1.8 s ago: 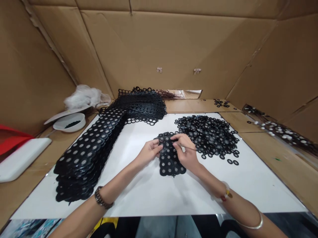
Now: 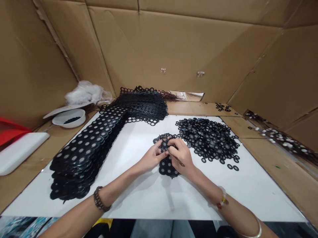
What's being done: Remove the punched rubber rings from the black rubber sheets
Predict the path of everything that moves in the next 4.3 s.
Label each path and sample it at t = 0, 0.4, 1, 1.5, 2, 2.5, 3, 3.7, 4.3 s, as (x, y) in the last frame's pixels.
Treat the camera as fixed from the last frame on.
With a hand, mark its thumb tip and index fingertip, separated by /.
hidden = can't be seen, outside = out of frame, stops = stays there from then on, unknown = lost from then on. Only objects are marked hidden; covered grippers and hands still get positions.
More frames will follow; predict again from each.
black punched rubber sheet: (168, 157) (168, 158) (172, 158) (169, 156) (170, 158) (169, 153) (166, 148) (168, 149) (166, 154)
metal tweezers: (177, 159) (174, 161) (190, 139) (178, 154) (172, 160) (183, 149) (177, 156) (175, 159) (187, 155)
left hand: (172, 151)/(173, 140) (169, 154)/(170, 146) (172, 152)/(170, 140) (170, 150)/(167, 143) (170, 154)/(169, 143) (169, 149)/(169, 148) (168, 147)/(166, 144) (170, 151)/(169, 143) (167, 148)/(168, 142)
right hand: (171, 151)/(169, 156) (170, 151)/(167, 156) (181, 138)/(177, 141) (170, 150)/(169, 154) (169, 150)/(167, 154) (174, 146)/(173, 151) (170, 151)/(168, 152) (171, 152)/(168, 156) (176, 148)/(176, 152)

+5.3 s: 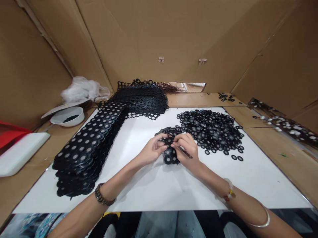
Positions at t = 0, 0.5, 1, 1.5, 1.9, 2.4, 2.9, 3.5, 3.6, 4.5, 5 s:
black punched rubber sheet: (170, 146) (170, 146) (168, 145) (166, 142) (169, 139) (168, 140) (167, 138) (172, 143) (171, 143) (169, 135) (172, 141)
metal tweezers: (183, 151) (189, 157) (192, 151) (186, 155) (181, 158) (188, 153) (182, 157) (192, 142) (191, 147) (180, 159) (193, 141)
left hand: (172, 146)/(170, 139) (171, 144)/(170, 140) (167, 140)/(168, 132) (164, 136)/(168, 129) (172, 147)/(172, 130) (173, 146)/(170, 131) (173, 146)/(170, 132) (170, 147)/(171, 137) (171, 146)/(173, 140) (172, 147)/(175, 135) (175, 147)/(180, 138)
right hand: (175, 144)/(175, 149) (179, 145)/(175, 150) (178, 142)/(179, 148) (173, 147)/(175, 153) (175, 147)/(173, 153) (177, 143)/(176, 148) (173, 147)/(173, 152) (180, 139)/(179, 144) (179, 139)/(179, 145) (170, 147)/(173, 153) (180, 139)/(178, 143)

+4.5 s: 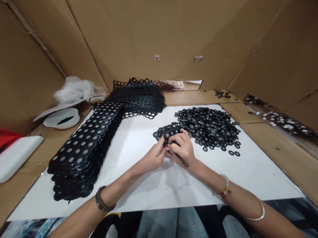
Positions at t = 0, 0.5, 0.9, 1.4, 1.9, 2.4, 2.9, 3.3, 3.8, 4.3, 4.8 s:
black punched rubber sheet: (167, 134) (170, 140) (166, 136) (166, 134) (166, 138) (163, 134) (164, 133) (166, 135) (166, 136) hidden (172, 176)
metal tweezers: (179, 157) (191, 139) (188, 144) (178, 149) (187, 139) (181, 148) (175, 149) (189, 131) (200, 126) (206, 124) (185, 126)
left hand: (171, 146)/(174, 134) (174, 146)/(178, 136) (170, 140)/(173, 132) (171, 147)/(170, 133) (174, 147)/(177, 148) (168, 137)/(171, 140) (170, 142)/(169, 155) (169, 142)/(171, 149) (155, 131)/(160, 135) unknown
right hand: (169, 145)/(172, 152) (179, 137)/(177, 142) (175, 140)/(176, 146) (172, 143)/(170, 148) (178, 135)/(175, 138) (171, 142)/(170, 144) (170, 143)/(169, 147) (179, 132)/(176, 137) (189, 123)/(188, 130) (200, 118)/(195, 124) (179, 127)/(176, 130)

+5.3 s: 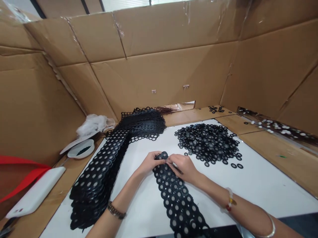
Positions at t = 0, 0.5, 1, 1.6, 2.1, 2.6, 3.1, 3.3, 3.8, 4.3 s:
black punched rubber sheet: (178, 198) (178, 197) (180, 201) (179, 200) (179, 197) (179, 193) (176, 191) (171, 187) (159, 170) (161, 170)
metal tweezers: (176, 167) (174, 167) (173, 166) (173, 167) (182, 152) (191, 144) (185, 145) (186, 146) (185, 146) (178, 149)
left hand: (168, 161)/(167, 158) (168, 161)/(169, 157) (169, 163)/(170, 152) (168, 163)/(167, 151) (165, 161)/(163, 153) (161, 152)/(167, 152) (153, 149)/(160, 146) (151, 149)/(158, 148) (141, 146)/(145, 145) (147, 146)/(149, 145)
right hand: (170, 164)/(169, 166) (170, 162)/(170, 165) (171, 161)/(168, 163) (172, 162)/(167, 164) (174, 150)/(177, 153) (182, 142)/(186, 145) (183, 143)/(184, 145) (184, 143)/(184, 144) (179, 151)/(181, 146) (178, 153)/(176, 152)

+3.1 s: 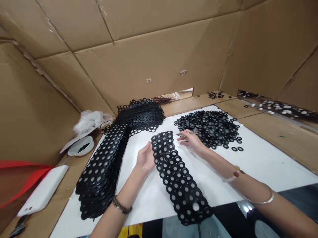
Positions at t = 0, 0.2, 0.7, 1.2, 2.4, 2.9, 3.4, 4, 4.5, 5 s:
black punched rubber sheet: (178, 178) (173, 175) (160, 160) (162, 160) (159, 157) (157, 138) (143, 98) (138, 119) (139, 107) (137, 109)
metal tweezers: (185, 134) (186, 135) (185, 135) (178, 138) (166, 124) stops
left hand: (152, 141)/(159, 137) (151, 140)/(157, 140) (140, 138)/(144, 137) (146, 139)/(148, 137) (145, 132)/(142, 127) (147, 109)/(146, 112) (140, 100)/(147, 90) (127, 102)/(123, 103) (138, 92)/(143, 99) (134, 93)/(134, 100)
right hand: (182, 132)/(183, 134) (183, 132)/(183, 133) (179, 140)/(180, 135) (178, 143)/(176, 142) unknown

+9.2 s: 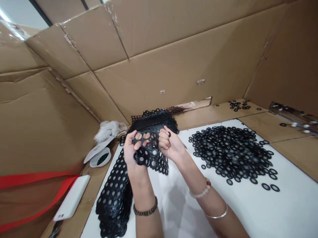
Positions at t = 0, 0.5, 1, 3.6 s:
black punched rubber sheet: (150, 152) (148, 147) (157, 143) (143, 154)
left hand: (139, 130)/(136, 144) (136, 131)/(135, 144) (149, 129)/(152, 141) unknown
right hand: (164, 124)/(168, 135) (159, 132)/(160, 132) (160, 125)/(157, 139) (154, 131)/(157, 148)

